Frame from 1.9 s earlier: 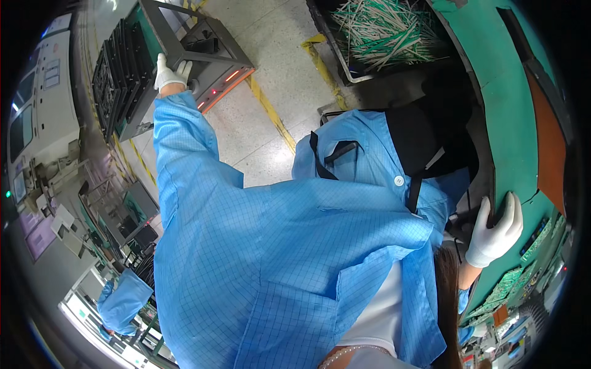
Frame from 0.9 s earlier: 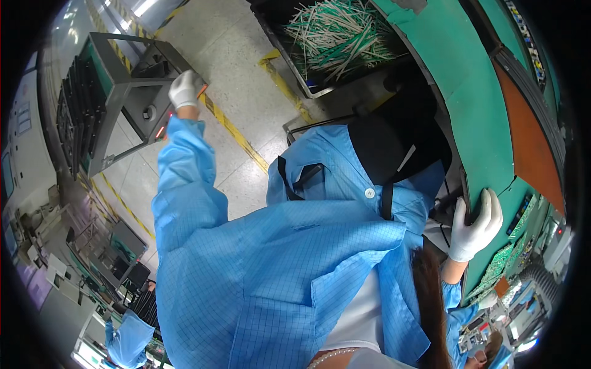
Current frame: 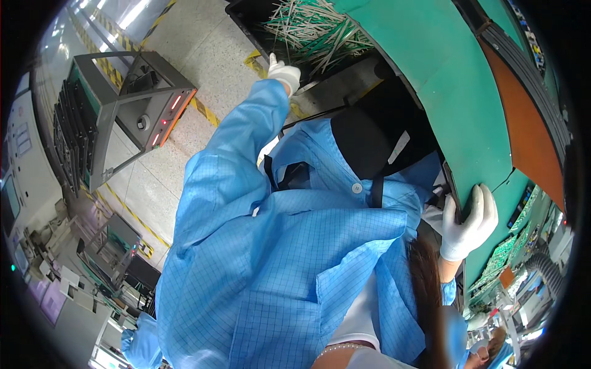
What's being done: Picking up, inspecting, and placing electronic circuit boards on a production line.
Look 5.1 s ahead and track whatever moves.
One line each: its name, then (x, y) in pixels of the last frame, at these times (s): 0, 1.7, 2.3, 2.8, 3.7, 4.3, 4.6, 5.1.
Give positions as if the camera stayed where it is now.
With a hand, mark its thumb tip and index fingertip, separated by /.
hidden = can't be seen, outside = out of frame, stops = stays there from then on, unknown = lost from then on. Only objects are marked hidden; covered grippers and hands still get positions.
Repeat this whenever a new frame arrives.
left hand: (292, 84)/(290, 79) (166, 138)/(170, 138) (128, 168)/(129, 170) (127, 168)/(128, 169) (207, 9)/(248, 25) unknown
right hand: (455, 195)/(478, 185) (456, 178)/(484, 162) (484, 183)/(495, 159) (485, 181)/(499, 161) (455, 192)/(472, 168) (444, 195)/(460, 171) (442, 195)/(458, 169) (445, 192)/(464, 171)

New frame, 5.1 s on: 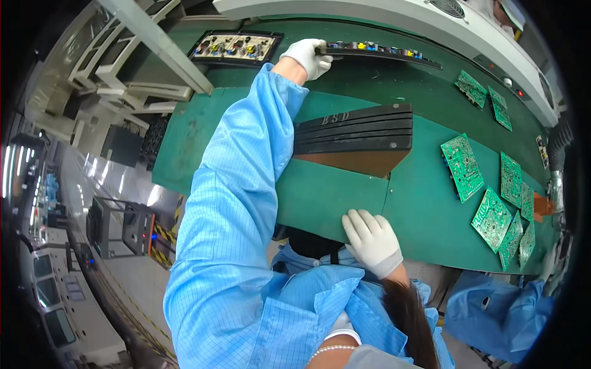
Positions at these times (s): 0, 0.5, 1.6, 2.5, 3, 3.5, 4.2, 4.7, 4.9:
black board carrier tray: (379, 55) (203, 133) (207, 167) (213, 160) stops
green and cream circuit board: (353, 47) (180, 142) (205, 179) stops
green and cream circuit board: (404, 54) (228, 104) (215, 134) (223, 130) stops
left hand: (322, 41)/(320, 45) (151, 161)/(159, 159) (175, 193)/(169, 187) (186, 213)/(187, 199) (175, 168)/(173, 161) (197, 135)/(192, 133) (224, 99)/(221, 92) (226, 100)/(222, 92) (210, 114)/(208, 105)
right hand: (354, 238)/(349, 218) (354, 244)/(348, 217) (221, 223)/(213, 206) (239, 154)/(232, 144) (250, 104)/(257, 97) (252, 101)/(262, 94) (252, 101)/(261, 96) (238, 109)/(251, 101) (237, 114)/(243, 105)

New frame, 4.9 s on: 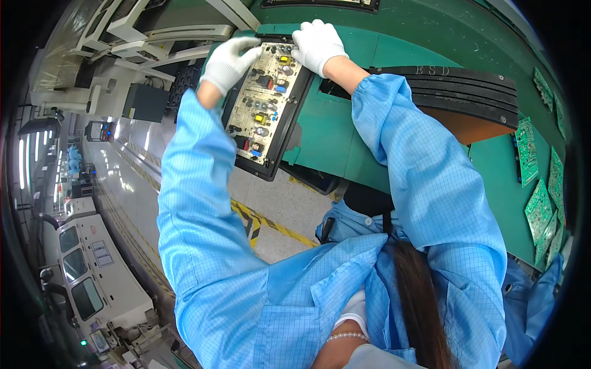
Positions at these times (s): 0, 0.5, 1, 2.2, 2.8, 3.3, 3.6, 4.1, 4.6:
green and cream circuit board: (254, 126) (239, 108) (259, 73) (415, 82) outside (385, 68) (374, 77) (416, 120) (417, 7)
green and cream circuit board: (275, 72) (254, 55) (312, 29) (483, 95) (421, 93) (474, 76) (439, 87) (503, 133) (515, 68)
left hand: (262, 50)/(257, 41) (292, 106)/(243, 73) (247, 97)/(252, 57) (391, 95)/(412, 66) (324, 56)/(330, 42) (372, 152)/(373, 136) (338, 131)/(324, 107) (383, 130)/(390, 108) outside
right hand: (294, 52)/(300, 43) (265, 37)/(267, 27) (466, 3)/outside unknown

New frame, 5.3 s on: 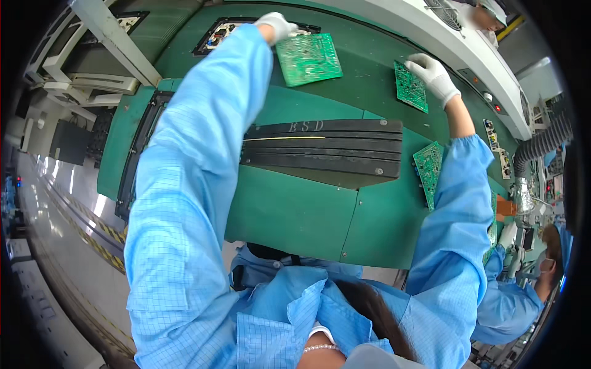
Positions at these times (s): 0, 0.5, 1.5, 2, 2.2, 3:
green and cream circuit board: (308, 59) (310, 65) (358, 64) stops
black board carrier tray: (231, 34) (231, 34) (269, 43) (271, 42) (272, 43) (248, 58)
double circuit board panel: (228, 33) (228, 33) (269, 41) (271, 41) (272, 42) (249, 49)
left hand: (305, 29)/(286, 34) (303, 36)/(301, 42) (248, 22)/(238, 26) (208, 45)/(201, 45) (209, 43)/(203, 43) (183, 48)/(184, 48)
right hand: (405, 63)/(408, 59) (324, 61)/(339, 54) (368, 44)/(366, 47) (346, 50)/(351, 40) (348, 69)/(344, 53) (392, 351)/(387, 290)

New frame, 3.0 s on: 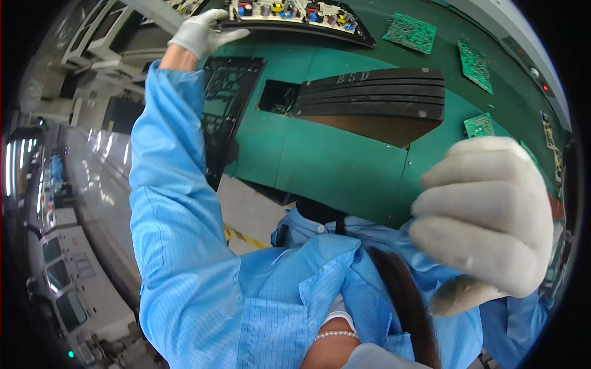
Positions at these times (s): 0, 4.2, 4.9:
black board carrier tray: (294, 20) (217, 114) (217, 114)
double circuit board panel: (294, 13) (212, 113) (212, 113)
left hand: (231, 17)/(233, 18) (169, 129)/(165, 124) (230, 125)/(215, 111)

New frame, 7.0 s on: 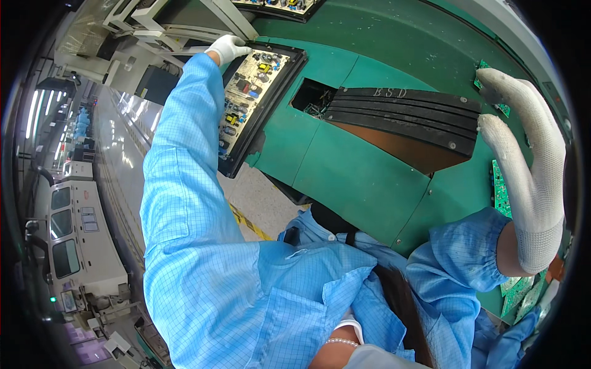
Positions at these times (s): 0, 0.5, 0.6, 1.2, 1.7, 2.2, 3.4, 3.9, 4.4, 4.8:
double circuit board panel: (248, 98) (248, 98) (248, 98) (249, 92) (247, 85) (246, 69) (504, 322) (372, 59) (431, 91) (428, 90)
left hand: (250, 48)/(241, 42) (247, 50)/(243, 49) (248, 62)/(245, 60) (263, 89)/(252, 84) (267, 78)/(255, 69) (245, 70)/(239, 66) (307, 176)/(371, 96) (271, 71)/(277, 38) (365, 65)/(393, 28) (369, 62)/(395, 42)
right hand: (496, 129)/(488, 80) (495, 127)/(489, 82) (499, 120)/(495, 81) (501, 151)/(495, 100) (495, 152)/(501, 99) (477, 220)/(494, 172) (396, 151)/(426, 109) unknown

